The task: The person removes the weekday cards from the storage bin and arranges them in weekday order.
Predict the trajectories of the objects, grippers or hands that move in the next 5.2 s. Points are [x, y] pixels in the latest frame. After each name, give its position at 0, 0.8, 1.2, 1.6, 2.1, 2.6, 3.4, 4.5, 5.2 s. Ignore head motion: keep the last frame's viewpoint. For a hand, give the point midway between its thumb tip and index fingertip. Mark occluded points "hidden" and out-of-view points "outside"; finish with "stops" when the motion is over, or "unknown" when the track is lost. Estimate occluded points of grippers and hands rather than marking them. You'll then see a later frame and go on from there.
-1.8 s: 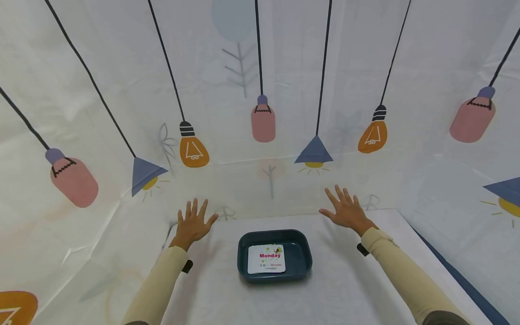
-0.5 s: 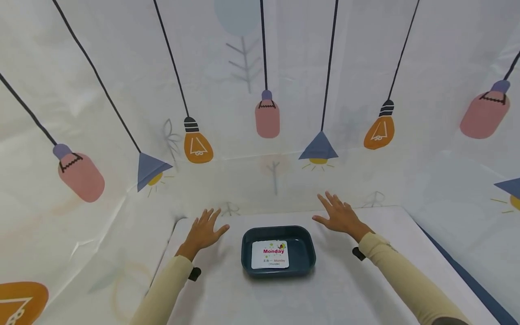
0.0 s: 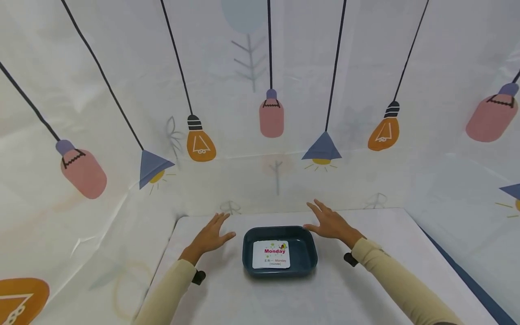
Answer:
white Monday card: [271, 255] [271, 255] [271, 255] [271, 255] [271, 255] [271, 255] [272, 255] [278, 248] [293, 238]
left hand: [231, 227] [246, 244] [248, 247] stops
right hand: [308, 217] [289, 231] [281, 236] [280, 240] [277, 243] [278, 250] [278, 258] [278, 245] [295, 234]

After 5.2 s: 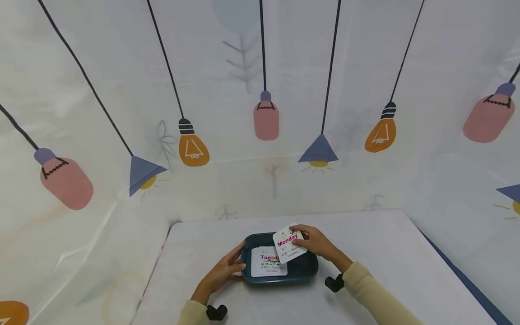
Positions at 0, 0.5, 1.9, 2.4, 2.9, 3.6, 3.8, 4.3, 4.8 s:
white Monday card: [290, 244] [329, 232] [324, 233] stops
right hand: [292, 239] [336, 227] [330, 234] [331, 235] [331, 232] [321, 227] [314, 226] [298, 227] [285, 235]

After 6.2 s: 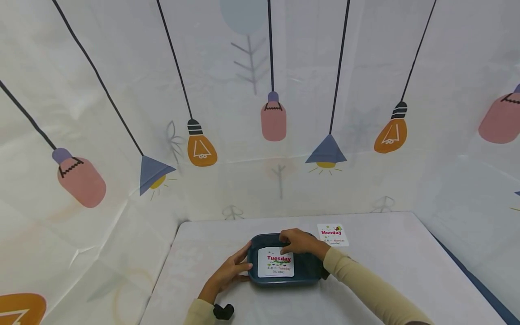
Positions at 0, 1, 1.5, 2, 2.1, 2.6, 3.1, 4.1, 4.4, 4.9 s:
white Tuesday card: [275, 262] [275, 262] [276, 262] [278, 261] [278, 261] [279, 259] [282, 252] [314, 231] [334, 226] [352, 225]
right hand: [282, 251] [281, 257] [283, 262] [282, 263] [281, 263] [280, 261] [280, 248] [321, 227] [343, 220] [363, 220]

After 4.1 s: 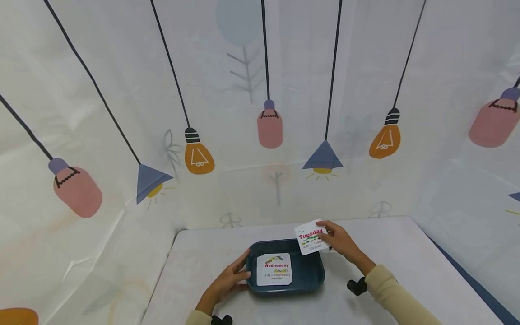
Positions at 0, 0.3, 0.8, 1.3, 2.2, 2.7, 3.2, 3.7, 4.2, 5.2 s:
white Tuesday card: [312, 237] [332, 231] [350, 229] [356, 235] [357, 239] stops
right hand: [319, 232] [340, 225] [360, 224] [367, 231] [368, 237] [367, 240] [369, 240] [369, 243] [370, 243] [315, 237]

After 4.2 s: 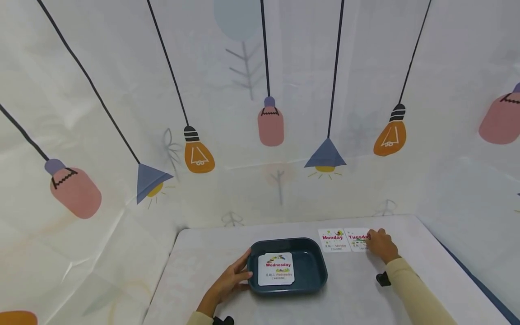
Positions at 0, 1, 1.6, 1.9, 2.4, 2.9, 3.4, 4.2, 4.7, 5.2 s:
white Wednesday card: [276, 269] [276, 269] [276, 269] [276, 269] [276, 269] [276, 270] [277, 269] [279, 262] [279, 261] [287, 258]
right hand: [374, 243] [318, 237] [290, 252] [284, 258] [281, 265] [281, 273] [281, 274] [278, 264] [278, 258] [287, 252]

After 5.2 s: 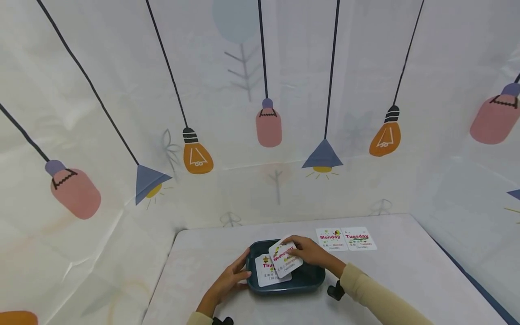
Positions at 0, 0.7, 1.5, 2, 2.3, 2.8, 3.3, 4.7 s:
white Wednesday card: [285, 257] [305, 244] [350, 227] [376, 229] [384, 230] [384, 233] [383, 235] [385, 238]
right hand: [286, 251] [311, 240] [360, 226] [390, 227] [399, 227] [396, 230] [394, 234] [394, 244]

